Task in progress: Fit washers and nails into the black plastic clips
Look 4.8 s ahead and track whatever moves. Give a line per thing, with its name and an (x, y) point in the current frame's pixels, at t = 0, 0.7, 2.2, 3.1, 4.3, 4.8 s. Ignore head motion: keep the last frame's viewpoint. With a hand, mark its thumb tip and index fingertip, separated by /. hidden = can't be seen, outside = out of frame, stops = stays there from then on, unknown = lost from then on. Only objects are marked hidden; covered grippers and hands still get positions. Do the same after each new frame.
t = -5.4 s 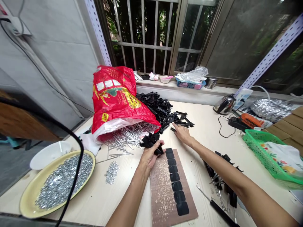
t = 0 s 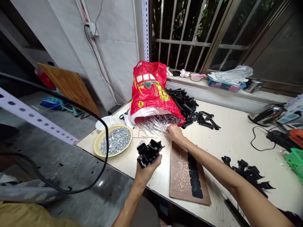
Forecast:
bunch of black plastic clips: (150, 153) (152, 142) (147, 138) (156, 137) (146, 137) (156, 134)
left hand: (160, 154)/(156, 151) (161, 149)/(160, 150) (157, 144)/(154, 146) (162, 146)/(158, 146) (155, 143)/(150, 144) (160, 144)/(158, 141)
right hand: (167, 132)/(168, 133) (172, 129)/(172, 125) (176, 128)/(176, 130) (170, 131)/(161, 127) (172, 125)/(172, 126) (169, 130)/(165, 130)

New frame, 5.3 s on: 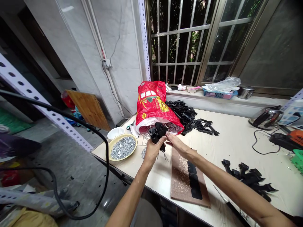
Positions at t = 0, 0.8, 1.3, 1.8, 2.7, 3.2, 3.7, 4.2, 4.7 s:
bunch of black plastic clips: (159, 133) (165, 131) (166, 133) (181, 130) (203, 150) (209, 155) (201, 151) stops
left hand: (165, 137)/(164, 138) (167, 132)/(166, 131) (170, 134)/(169, 132) (183, 136)/(181, 129) (202, 153)/(207, 147) (207, 154)/(219, 149) (187, 170)/(189, 153) (160, 159)/(156, 148) (155, 153)/(157, 150)
right hand: (167, 133)/(160, 132) (165, 137)/(166, 137) (166, 137)/(164, 136) (191, 138)/(190, 129) (211, 160)/(204, 155) (213, 141)/(209, 146) (195, 149)/(194, 151) (186, 160)/(183, 159) (188, 162)/(184, 158)

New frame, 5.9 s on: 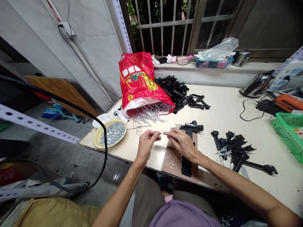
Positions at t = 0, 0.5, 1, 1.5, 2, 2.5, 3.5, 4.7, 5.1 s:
black plastic clip with nail: hidden hidden (198, 143) (198, 144) hidden hidden (221, 134) hidden hidden
left hand: (160, 133)/(159, 134) (163, 135)/(162, 133) (166, 137)/(166, 135) (167, 138)/(167, 136) (178, 144)/(176, 136) (177, 146)/(178, 139) (177, 145)/(178, 141) (155, 130)/(156, 132) (167, 132)/(167, 131)
right hand: (169, 138)/(163, 133) (171, 139)/(166, 136) (173, 139)/(173, 139) (173, 139)/(172, 139) (190, 141)/(187, 140) (198, 153)/(195, 155) (212, 139)/(212, 141) (185, 123)/(179, 117) (179, 135)/(172, 131)

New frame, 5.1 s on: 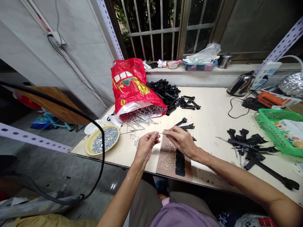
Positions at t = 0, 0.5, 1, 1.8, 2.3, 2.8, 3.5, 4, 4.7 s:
black plastic clip with nail: (223, 174) (223, 174) (223, 174) (223, 174) (223, 174) (223, 174) (223, 174) (220, 166) hidden
black plastic clip with nail: (192, 139) (199, 144) (202, 149) (207, 143) (210, 140) (209, 147) (212, 149) hidden hidden
left hand: (157, 134)/(158, 134) (161, 138)/(162, 136) (166, 140)/(166, 137) (171, 142)/(171, 142) (171, 145)/(166, 138) (170, 145)/(165, 138) (170, 144)/(166, 138) (170, 144)/(166, 138) (160, 146)/(162, 141)
right hand: (169, 136)/(162, 133) (172, 140)/(169, 138) (175, 142)/(174, 142) (179, 146)/(175, 145) (190, 143)/(188, 144) (189, 153)/(187, 154) (190, 150)/(188, 153) (206, 154)/(208, 154) (177, 126)/(175, 126)

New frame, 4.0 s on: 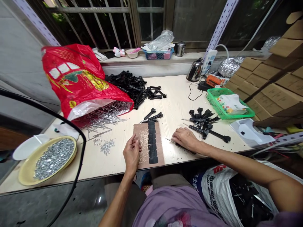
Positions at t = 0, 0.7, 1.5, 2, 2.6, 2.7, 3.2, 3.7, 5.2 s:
black plastic clip with nail: (184, 146) hidden hidden hidden (190, 138) stops
black plastic clip with nail: hidden hidden (149, 123) (149, 123) (154, 130) (154, 130) (156, 135) (160, 136) (177, 126)
left hand: (139, 140)/(136, 134) (128, 145)/(130, 140) (111, 142)/(113, 142) (114, 136)/(115, 137) (113, 141)/(115, 140) (113, 141)/(114, 141) (115, 144)/(116, 144) (121, 145)/(123, 143) (139, 143)/(135, 135)
right hand: (173, 139)/(176, 138) (146, 119)/(144, 121) (144, 117)/(143, 117) (138, 114)/(139, 115) (127, 138)/(120, 138) (126, 139)/(120, 139) (127, 142)/(123, 141) (131, 144)/(130, 143) (155, 129)/(154, 130)

